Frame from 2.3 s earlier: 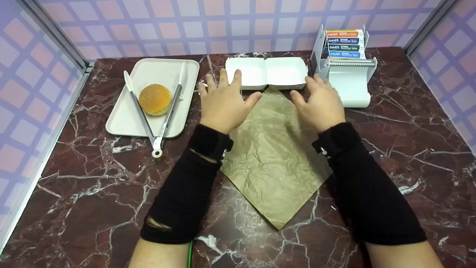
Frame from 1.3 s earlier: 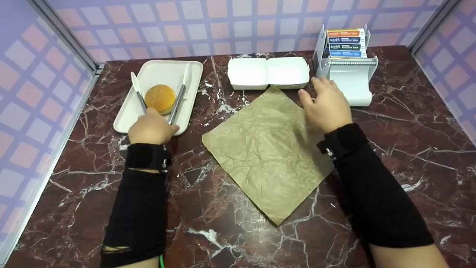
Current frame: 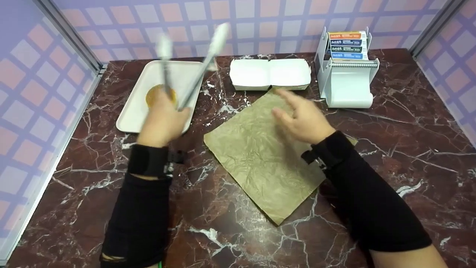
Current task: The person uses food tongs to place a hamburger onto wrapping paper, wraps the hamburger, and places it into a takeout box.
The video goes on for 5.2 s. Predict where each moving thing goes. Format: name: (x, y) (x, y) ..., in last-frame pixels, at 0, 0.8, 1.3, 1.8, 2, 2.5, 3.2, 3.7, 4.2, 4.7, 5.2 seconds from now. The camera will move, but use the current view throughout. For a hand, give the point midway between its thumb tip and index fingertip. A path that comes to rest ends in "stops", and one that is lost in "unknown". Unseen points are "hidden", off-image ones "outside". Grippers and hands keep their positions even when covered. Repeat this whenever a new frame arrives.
metal tongs with white tips: (182, 80) (282, 80) (274, 75) (252, 79) (250, 82) (243, 96) (225, 111) (222, 111) (228, 104) (275, 101) (314, 139)
hamburger: (159, 96) (159, 96) (159, 96) (159, 96) (159, 96) (173, 99) (186, 96) (186, 96) (192, 87) (232, 75) (269, 116)
white rectangular tray: (161, 97) (161, 97) (161, 97) (161, 97) (162, 98) (172, 97) (183, 95) stops
left hand: (178, 97) (268, 116) (272, 123) unknown
right hand: (271, 96) (264, 104) (266, 103) (265, 106) (263, 107) (259, 109) (241, 121) (239, 122) (247, 117) (297, 116) (338, 146)

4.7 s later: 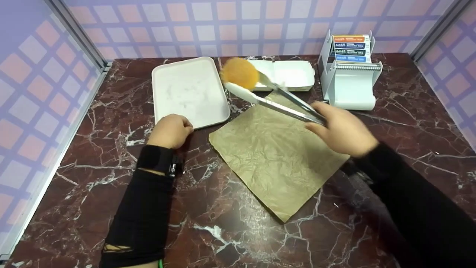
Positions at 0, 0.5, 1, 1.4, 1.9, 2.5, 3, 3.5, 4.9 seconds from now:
metal tongs with white tips: (281, 100) (319, 139) (321, 144) (325, 144) (330, 150) (281, 107) (228, 101) (194, 77) (183, 101)
hamburger: (239, 74) (276, 116) (275, 125) (279, 123) (283, 132) stops
left hand: (191, 126) (194, 113) unknown
right hand: (302, 116) (342, 147) (343, 152) (350, 151) (357, 156) (298, 131) (249, 138) (284, 121) (304, 123)

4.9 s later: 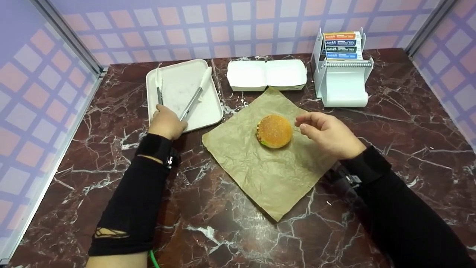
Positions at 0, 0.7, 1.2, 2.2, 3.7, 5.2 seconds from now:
left hand: (168, 111) (170, 111) (243, 138) (243, 146) (243, 148) (244, 141)
right hand: (295, 122) (296, 122) (300, 117) (290, 89) (272, 96) (279, 123)

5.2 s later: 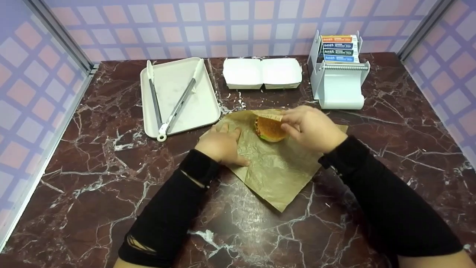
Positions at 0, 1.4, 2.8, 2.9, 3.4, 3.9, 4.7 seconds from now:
left hand: (242, 142) (272, 136) (270, 131) (269, 132) (270, 139) (272, 144) (272, 143)
right hand: (278, 124) (279, 153) (279, 139) (279, 140) (279, 140) (279, 141) (273, 183)

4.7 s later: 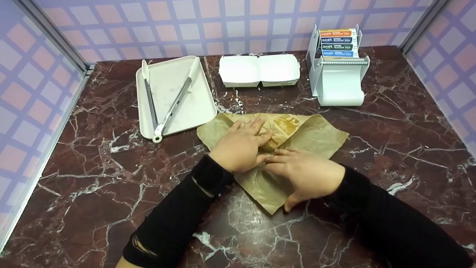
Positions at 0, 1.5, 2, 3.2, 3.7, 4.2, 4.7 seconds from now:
brown wrapping paper: (272, 151) (273, 134) (275, 132) (261, 134) (260, 138) (264, 141) (262, 142)
left hand: (269, 142) (258, 136) (260, 130) (255, 113) (252, 115) (260, 138) (256, 137)
right hand: (271, 183) (285, 121) (289, 113) (263, 129) (263, 133) (265, 137) (263, 140)

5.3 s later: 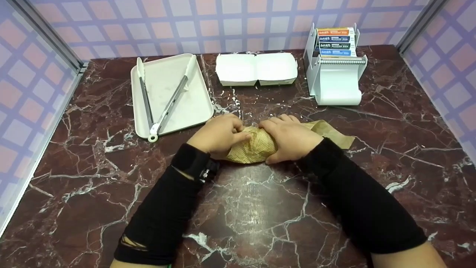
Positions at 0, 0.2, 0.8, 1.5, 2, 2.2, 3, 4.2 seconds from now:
brown wrapping paper: (257, 144) (256, 144) (256, 144) (255, 143) (254, 142) (254, 142) (254, 140) (255, 134)
left hand: (244, 135) (240, 137) (236, 145) (216, 130) (212, 133) (213, 130) (221, 115) (240, 108)
right hand: (260, 143) (260, 143) (260, 142) (260, 140) (258, 140) (259, 140) (262, 138) (259, 133)

